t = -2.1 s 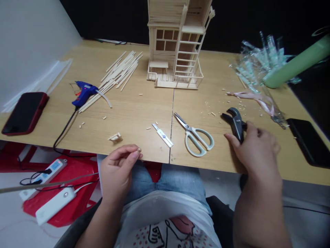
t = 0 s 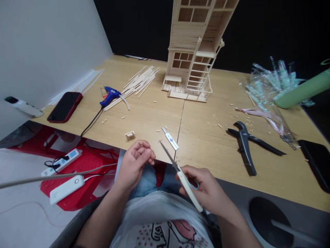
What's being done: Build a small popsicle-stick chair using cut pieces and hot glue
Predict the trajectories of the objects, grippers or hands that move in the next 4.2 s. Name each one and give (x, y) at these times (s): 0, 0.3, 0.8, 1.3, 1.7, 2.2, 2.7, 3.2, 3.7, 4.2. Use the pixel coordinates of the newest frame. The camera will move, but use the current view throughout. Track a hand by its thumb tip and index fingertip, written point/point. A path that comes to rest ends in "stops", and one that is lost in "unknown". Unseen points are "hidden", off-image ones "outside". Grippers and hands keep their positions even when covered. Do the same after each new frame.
white-handled scissors: (180, 175) (190, 167) (189, 162) (176, 156) (175, 153) (172, 153) (168, 153) (165, 160) stops
blue hot glue gun: (110, 96) (110, 96) (110, 96) (110, 96) (110, 96) (108, 92) (84, 94) (118, 141) (122, 140) (121, 140)
small wooden chair assembly: (130, 135) (130, 135) (133, 130) (137, 124) (141, 119) stops
tiny cut wooden piece: (160, 141) (174, 130) (175, 128) (163, 126) (162, 124) (160, 123) (157, 120) (154, 122) stops
left hand: (152, 151)/(150, 150) (170, 156)/(174, 144) (153, 141)/(155, 134) (134, 124)/(134, 125) (121, 101)/(119, 100) (109, 97)/(106, 98) (77, 99)/(102, 104) (115, 144)/(131, 148) (124, 141)/(137, 148) (127, 141)/(134, 149)
right hand: (176, 189)/(179, 185) (183, 181)/(184, 177) (183, 175)/(182, 172) (170, 168)/(171, 167) (169, 162)/(170, 164) unknown

